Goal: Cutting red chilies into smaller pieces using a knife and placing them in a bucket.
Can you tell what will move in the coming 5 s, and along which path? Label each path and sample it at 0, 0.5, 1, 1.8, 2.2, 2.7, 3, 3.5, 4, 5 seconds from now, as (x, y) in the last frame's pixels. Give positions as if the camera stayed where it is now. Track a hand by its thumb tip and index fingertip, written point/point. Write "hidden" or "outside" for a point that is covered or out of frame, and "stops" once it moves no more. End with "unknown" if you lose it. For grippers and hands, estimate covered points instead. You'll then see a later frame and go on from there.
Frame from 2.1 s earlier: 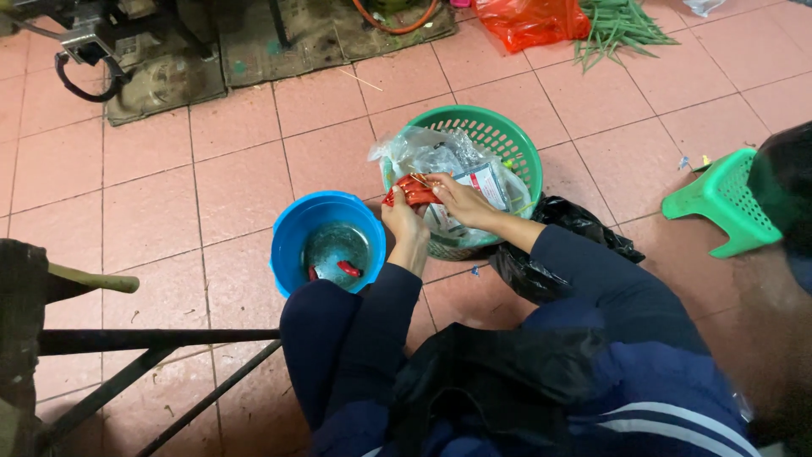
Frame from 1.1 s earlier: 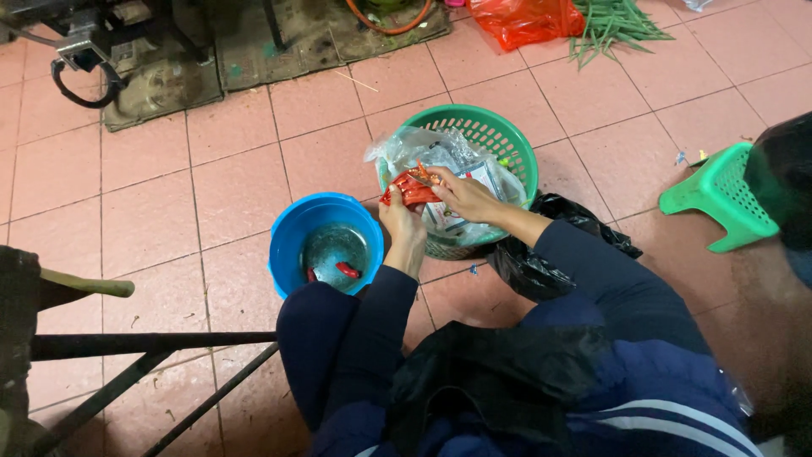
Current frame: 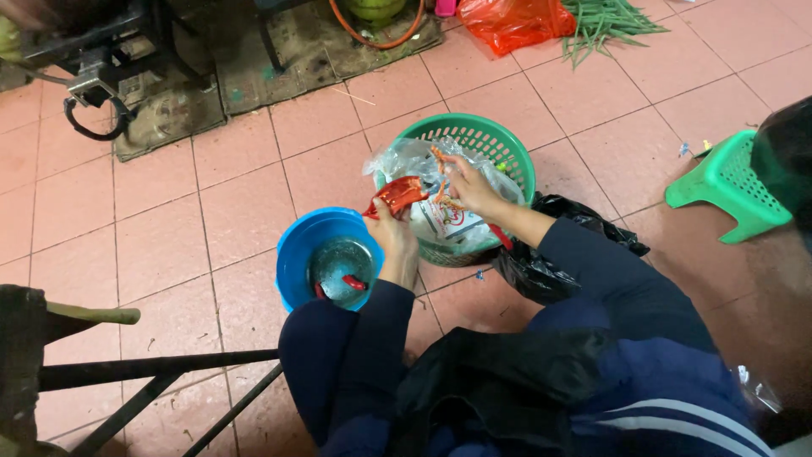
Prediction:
red-handled knife: (472, 199) (468, 211) (429, 218) (569, 215) (569, 253) (571, 217) (503, 186) (476, 181) (463, 205) (489, 198)
red chili: (397, 196) (414, 198) (413, 220) (364, 253) stops
red chili: hidden hidden hidden hidden hidden (546, 227) (460, 207) (439, 210) (422, 193) (402, 187)
left hand: (371, 198)/(370, 198) (408, 197)/(397, 185) (401, 207)/(413, 210) (340, 207)/(313, 189) (401, 200)/(386, 182) (538, 245)/(539, 200) (449, 203)/(463, 194) (447, 221)/(440, 207) (436, 200)/(427, 184) (417, 189)/(404, 176)
right hand: (448, 169)/(440, 162) (442, 201)/(427, 172) (409, 219)/(408, 209) (574, 235)/(567, 239) (556, 258)/(563, 257) (551, 246)/(547, 222) (473, 208)/(467, 188) (449, 187)/(454, 187) (441, 199)/(430, 183) (466, 195)/(467, 195)

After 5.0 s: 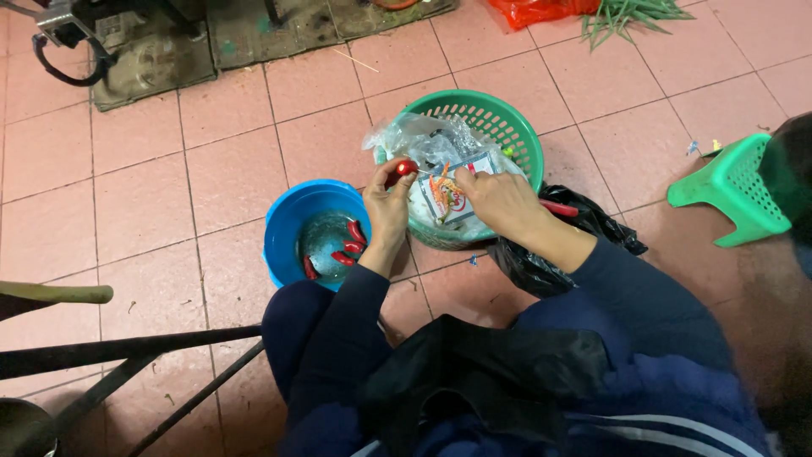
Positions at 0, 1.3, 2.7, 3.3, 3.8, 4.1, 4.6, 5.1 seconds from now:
red-handled knife: (495, 189) (473, 183) (479, 192) (457, 194) (449, 194) (447, 189) (481, 180) (470, 176)
red chili: (403, 170) (434, 174) (420, 180) (421, 175) (415, 180) (415, 177) (405, 173) (430, 176)
left hand: (419, 174)/(407, 158) (442, 188)/(428, 178) (414, 190)/(407, 158) (422, 188)/(393, 158) (423, 191)/(390, 168) (425, 190)/(392, 171) (408, 185)/(373, 171) (424, 181)/(408, 164)
right hand: (470, 184)/(472, 183) (448, 165)/(454, 181) (460, 179)/(469, 182) (448, 192)/(430, 167) (437, 191)/(424, 167) (436, 183)/(425, 163) (473, 148)/(467, 132) (436, 187)/(440, 171)

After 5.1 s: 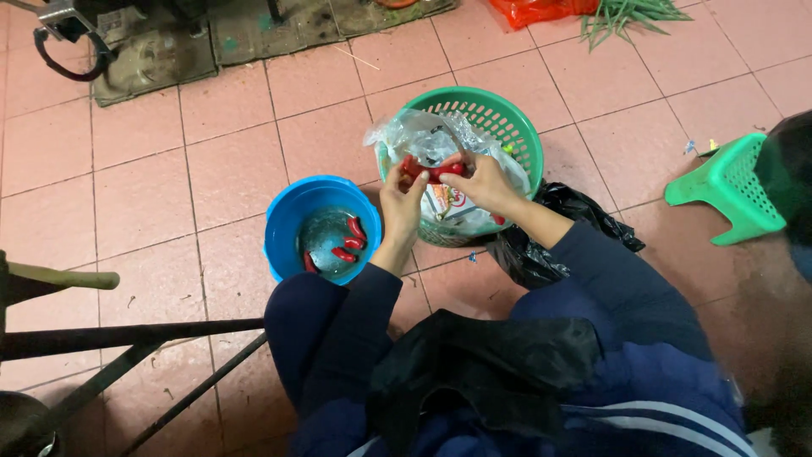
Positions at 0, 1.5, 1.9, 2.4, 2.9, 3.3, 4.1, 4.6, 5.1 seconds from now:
red-handled knife: (472, 171) (555, 172) (592, 252) (594, 264) (633, 213) (514, 155) (482, 178) (496, 186) (484, 165)
red chili: (431, 170) (407, 228) (351, 216) stops
red chili: hidden hidden hidden hidden (575, 215) (453, 160) (454, 164) (437, 157) (453, 154)
left hand: (426, 175)/(410, 158) (387, 202)/(398, 196) (303, 213)/(314, 222) (317, 210)/(302, 220) (483, 200)/(468, 166) (463, 161)/(458, 142) (463, 171)/(456, 159) (447, 162)/(440, 148) (458, 172)/(449, 172)
right hand: (438, 181)/(442, 165) (530, 177)/(529, 179) (585, 250)/(587, 248) (577, 253)/(580, 249) (596, 217)/(600, 219) (498, 158)/(488, 135) (468, 177)/(464, 161) (482, 182)/(486, 182) (458, 170)/(466, 166)

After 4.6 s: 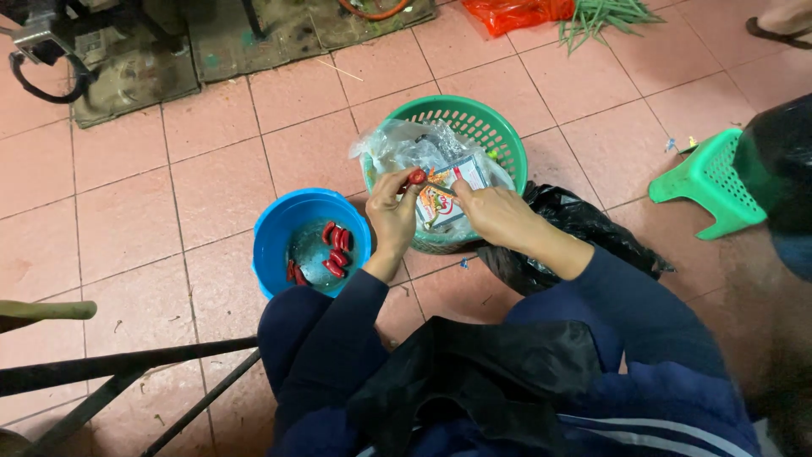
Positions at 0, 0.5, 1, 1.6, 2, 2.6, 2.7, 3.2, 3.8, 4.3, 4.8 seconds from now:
red-handled knife: (476, 203) (462, 184) (469, 193) (471, 195) (452, 199) (450, 200) (450, 201) (475, 194) (477, 190) (454, 190) (470, 186)
red chili: (415, 178) (431, 173) (429, 175) (426, 190) (422, 192) (416, 192) (416, 192) (414, 189) (436, 185) (434, 196) (430, 199)
left hand: (425, 182)/(417, 168) (438, 190)/(429, 191) (427, 185)/(421, 182) (412, 177)/(407, 174) (406, 185)/(405, 186) (397, 189)/(397, 190) (396, 189)/(396, 190) (390, 189)/(388, 187) (427, 192)/(420, 183) (434, 195)/(437, 199) (423, 199)/(420, 195)
right hand: (461, 200)/(466, 200) (436, 189)/(444, 185) (438, 197)/(439, 177) (452, 192)/(449, 186) (445, 200)/(429, 183) (433, 200)/(426, 182) (434, 197)/(425, 180) (461, 167)/(453, 157) (448, 185)/(456, 172) (454, 197)/(445, 181) (454, 194)/(454, 171)

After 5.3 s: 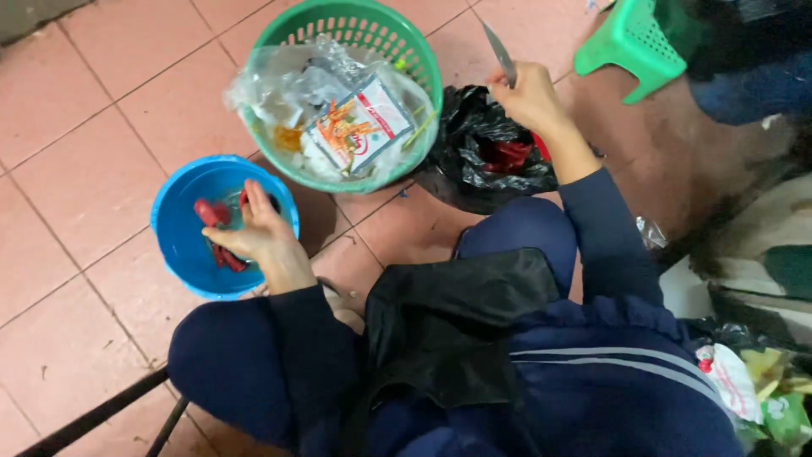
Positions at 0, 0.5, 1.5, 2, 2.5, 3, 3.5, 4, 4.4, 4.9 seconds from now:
red-handled knife: (516, 89) (531, 169) (357, 120) (363, 120) (339, 140) (346, 143) (390, 135) (399, 151) (357, 136) (359, 136)
long red chili: hidden hidden (320, 153) (329, 162) (308, 153) (312, 157) (296, 148) (289, 134) (306, 113) (304, 123)
left hand: (201, 228)/(242, 197) (233, 193)/(227, 197) (347, 156)/(324, 138) (349, 171)/(341, 150) (305, 140)/(292, 126) (315, 147)/(305, 138) (291, 137)/(277, 125) (284, 132)/(272, 116) (333, 146)/(312, 135) (312, 137)/(297, 143)
right hand: (497, 87)/(492, 86) (516, 154)/(514, 159) (320, 142)/(318, 125) (329, 131)/(339, 140) (319, 141)/(299, 123) (324, 147)/(316, 134) (348, 135)/(357, 132) (356, 169)/(361, 168) (304, 128)/(318, 133) (328, 136)/(336, 150)

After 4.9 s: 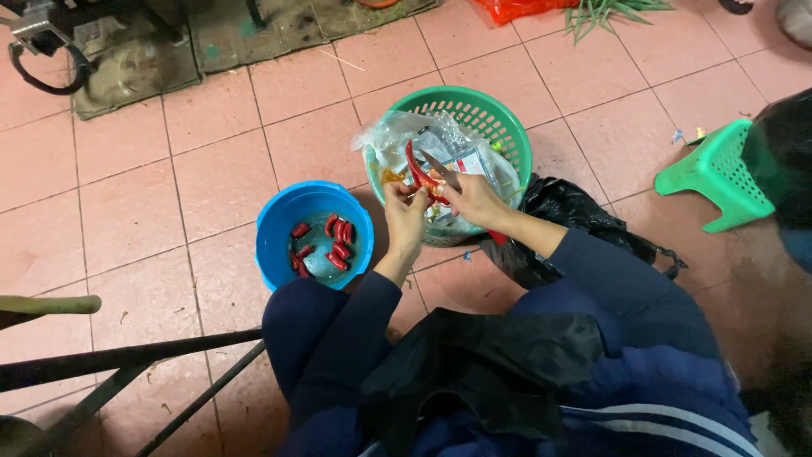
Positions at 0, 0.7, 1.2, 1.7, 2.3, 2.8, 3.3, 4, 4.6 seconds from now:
red-handled knife: (462, 194) (468, 196) (451, 198) (449, 209) (486, 198) (465, 192) (464, 193) (476, 178) (601, 185)
long red chili: (420, 174) (414, 173) (411, 173) (405, 185) (391, 180) (425, 185) (436, 190) (436, 219) (330, 220)
left hand: (421, 186)/(408, 188) (415, 185)/(395, 173) (422, 192)/(405, 169) (419, 200)/(385, 185) (386, 188)/(364, 180) (419, 191)/(416, 173) (427, 196)/(426, 192) (429, 210)/(431, 206) (303, 227)/(310, 215)
right hand: (437, 188)/(440, 200) (433, 206)/(434, 170) (439, 195)/(425, 179) (428, 207)/(415, 189) (461, 163)/(452, 150) (448, 184)/(420, 167) (447, 186)/(429, 175) (455, 184)/(458, 166) (586, 188)/(579, 190)

